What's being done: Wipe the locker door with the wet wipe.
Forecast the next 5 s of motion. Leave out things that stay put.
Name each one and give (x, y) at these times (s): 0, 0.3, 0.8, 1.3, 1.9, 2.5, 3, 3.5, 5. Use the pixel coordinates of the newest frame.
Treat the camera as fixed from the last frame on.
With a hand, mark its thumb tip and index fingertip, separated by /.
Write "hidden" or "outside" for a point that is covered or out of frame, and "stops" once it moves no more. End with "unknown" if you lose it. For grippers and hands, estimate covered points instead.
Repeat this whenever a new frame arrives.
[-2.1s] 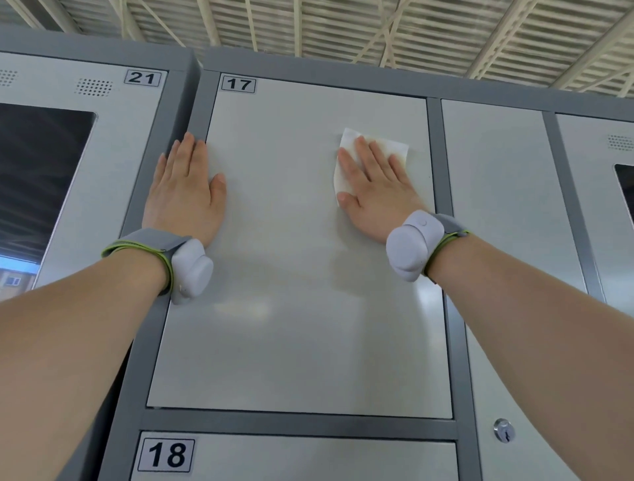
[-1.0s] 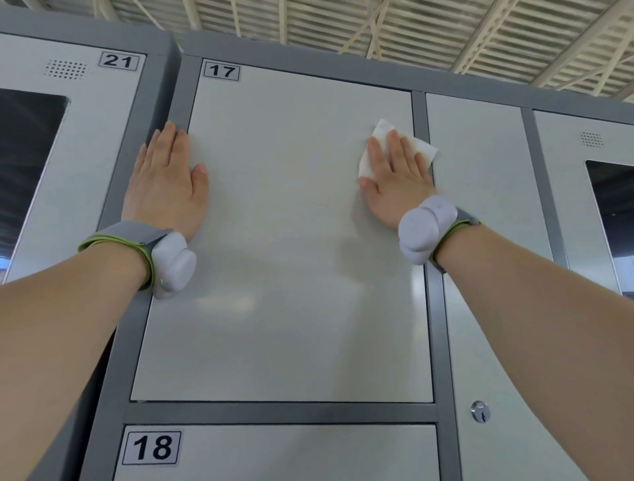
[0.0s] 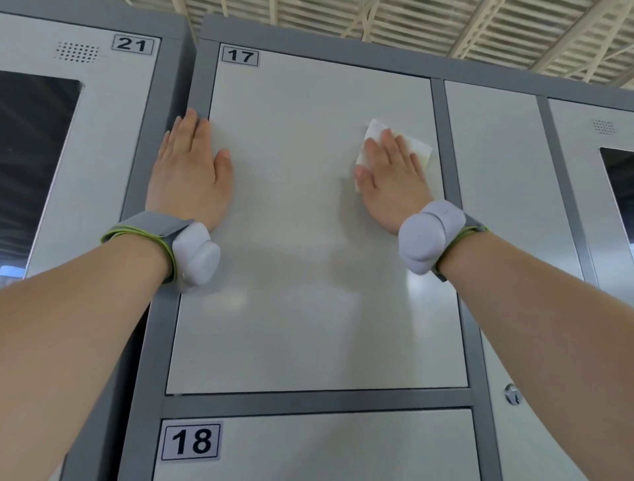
white wet wipe: (391, 156) (388, 159) (354, 164) (308, 166) (276, 175) (255, 180) (243, 184) (241, 179) (283, 226)
left hand: (215, 149)/(198, 117) (216, 151)/(201, 121) (211, 149)/(200, 121) (187, 154)/(179, 119) (181, 163)/(174, 126) (165, 177)/(175, 143) (156, 195)/(161, 155) (150, 198)/(156, 159) (169, 201)/(159, 158)
right hand: (362, 165)/(372, 134) (354, 174)/(373, 132) (318, 187)/(334, 140) (272, 191)/(284, 140) (243, 205)/(247, 149) (234, 202)/(224, 152) (221, 209)/(209, 159) (217, 207)/(206, 155) (260, 259)/(249, 201)

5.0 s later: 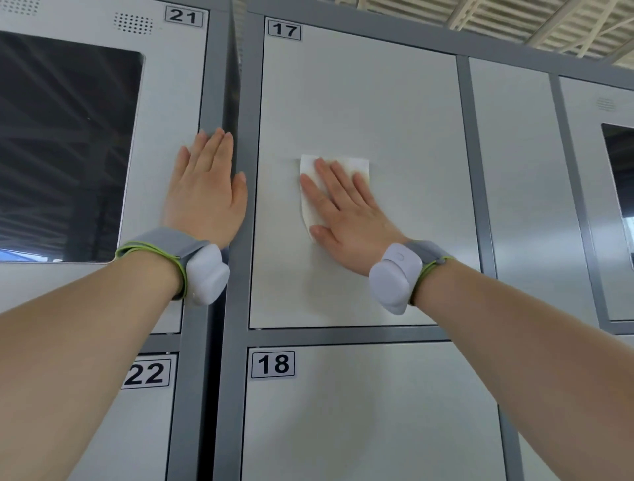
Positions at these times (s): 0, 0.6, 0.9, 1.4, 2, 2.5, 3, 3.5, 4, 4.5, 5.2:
white wet wipe: (335, 190) (368, 183) (373, 186) (390, 182) (404, 193) (416, 199) (431, 199) (442, 200) (449, 204) (452, 205) (425, 226)
left hand: (233, 168)/(221, 128) (263, 174)/(248, 135) (265, 177)/(247, 137) (263, 179)/(247, 140) (270, 187)/(248, 149) (303, 212)/(277, 172) (301, 215)/(276, 173) (304, 218)/(275, 179) (307, 219)/(276, 181) (305, 220)/(276, 183) (304, 222)/(279, 187)
right hand: (314, 220)/(304, 169) (345, 207)/(344, 160) (347, 213)/(349, 165) (363, 205)/(366, 160) (380, 221)/(379, 174) (392, 227)/(387, 182) (407, 225)/(407, 176) (416, 224)/(421, 178) (421, 228)/(426, 184) (423, 229)/(429, 188) (398, 254)/(398, 207)

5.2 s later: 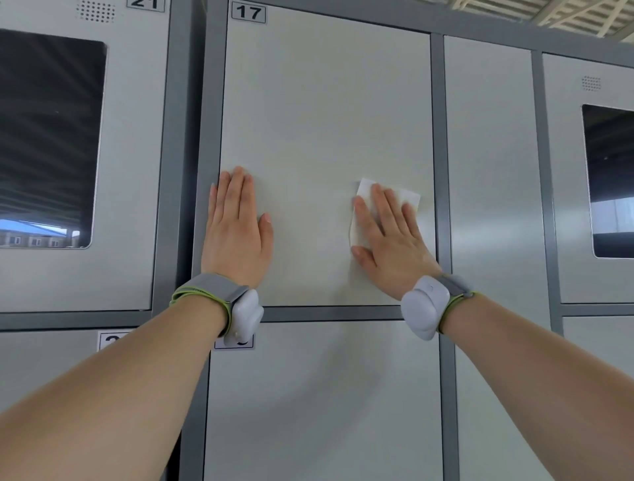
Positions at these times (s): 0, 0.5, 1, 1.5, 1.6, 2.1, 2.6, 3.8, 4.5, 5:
white wet wipe: (383, 213) (364, 214) (332, 207) (321, 206) (324, 194) (293, 192) (271, 192) (254, 193) (282, 231) (330, 221)
left hand: (263, 211)/(243, 175) (238, 217)/(223, 174) (213, 219)/(203, 177) (211, 216)/(202, 173) (201, 214)/(192, 170) (181, 226)/(166, 183) (177, 231)/(167, 185) (172, 234)/(166, 190) (178, 231)/(164, 188) (210, 234)/(188, 191)
right hand: (356, 240)/(359, 194) (340, 243)/(339, 193) (307, 237)/(304, 186) (293, 236)/(294, 185) (296, 224)/(299, 170) (266, 222)/(265, 170) (247, 223)/(242, 170) (226, 232)/(220, 176) (267, 268)/(254, 214) (302, 255)/(306, 200)

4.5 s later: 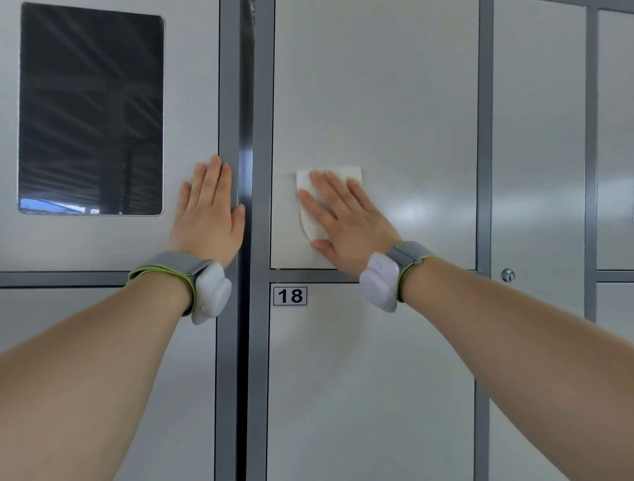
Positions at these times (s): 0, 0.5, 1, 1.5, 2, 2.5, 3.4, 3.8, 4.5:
white wet wipe: (330, 200) (375, 191) (396, 199) (413, 192) (433, 187) (448, 180) (457, 205) (457, 244) (458, 221)
left hand: (234, 201)/(220, 160) (264, 204)/(243, 163) (278, 207)/(244, 170) (279, 207)/(243, 171) (280, 208)/(244, 171) (280, 209)/(244, 172) (283, 208)/(244, 173) (281, 210)/(246, 173) (283, 215)/(247, 176)
right hand: (315, 236)/(304, 184) (348, 223)/(352, 171) (368, 231)/(370, 181) (382, 225)/(391, 175) (399, 209)/(412, 169) (412, 199)/(432, 159) (415, 222)/(441, 183) (420, 267)/(439, 224) (418, 235)/(444, 199)

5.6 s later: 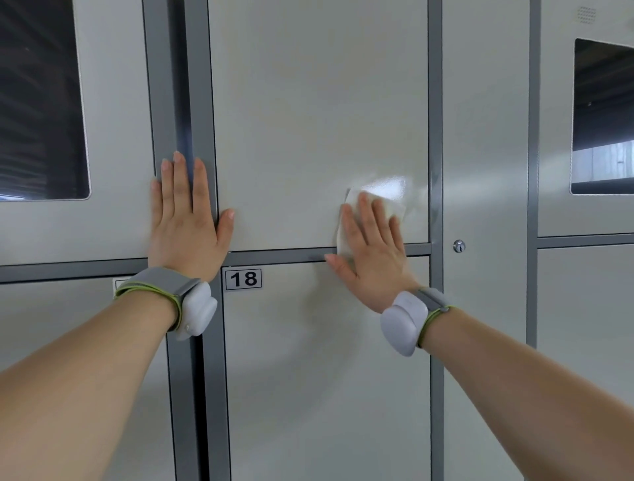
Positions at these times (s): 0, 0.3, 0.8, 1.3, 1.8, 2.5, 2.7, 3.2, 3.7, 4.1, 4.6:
white wet wipe: (369, 222) (378, 189) (352, 185) (337, 173) (317, 166) (283, 180) (265, 209) (258, 213) (249, 218) (249, 223) (267, 241)
left hand: (229, 205)/(192, 161) (229, 207)/(195, 163) (221, 213)/(196, 170) (198, 207)/(179, 164) (187, 213)/(165, 170) (184, 212)/(164, 169) (185, 214)/(165, 169) (181, 218)/(164, 178) (175, 224)/(162, 181) (177, 232)/(163, 188) (182, 232)/(159, 187)
right hand: (330, 252)/(346, 203) (340, 209)/(360, 168) (310, 210)/(330, 165) (294, 197)/(312, 154) (278, 191)/(292, 146) (245, 213)/(255, 165) (233, 248)/(235, 198) (225, 259)/(229, 210) (215, 264)/(218, 209) (216, 269)/(217, 216) (237, 291)/(232, 238)

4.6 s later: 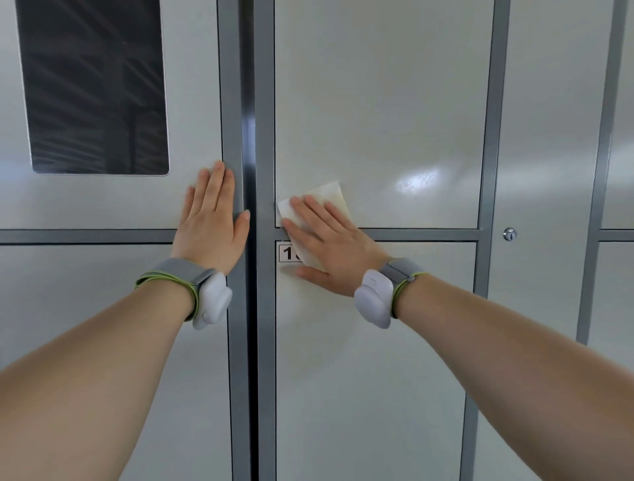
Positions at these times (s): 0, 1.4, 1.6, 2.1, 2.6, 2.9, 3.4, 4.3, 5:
white wet wipe: (317, 219) (403, 232) (419, 212) (444, 202) (457, 200) (459, 232) (475, 226) (463, 273) (449, 272)
left hand: (242, 208)/(223, 167) (314, 213)/(291, 171) (317, 211)/(291, 171) (323, 212)/(293, 172) (324, 212)/(293, 173) (324, 213)/(293, 173) (324, 214)/(294, 175) (317, 243)/(293, 198) (296, 268)/(275, 223)
right hand: (290, 263)/(284, 215) (375, 266)/(374, 220) (391, 241)/(390, 198) (414, 230)/(418, 187) (426, 225)/(434, 182) (418, 259)/(430, 220) (437, 251)/(448, 209) (429, 300)/(435, 252) (416, 298)/(426, 254)

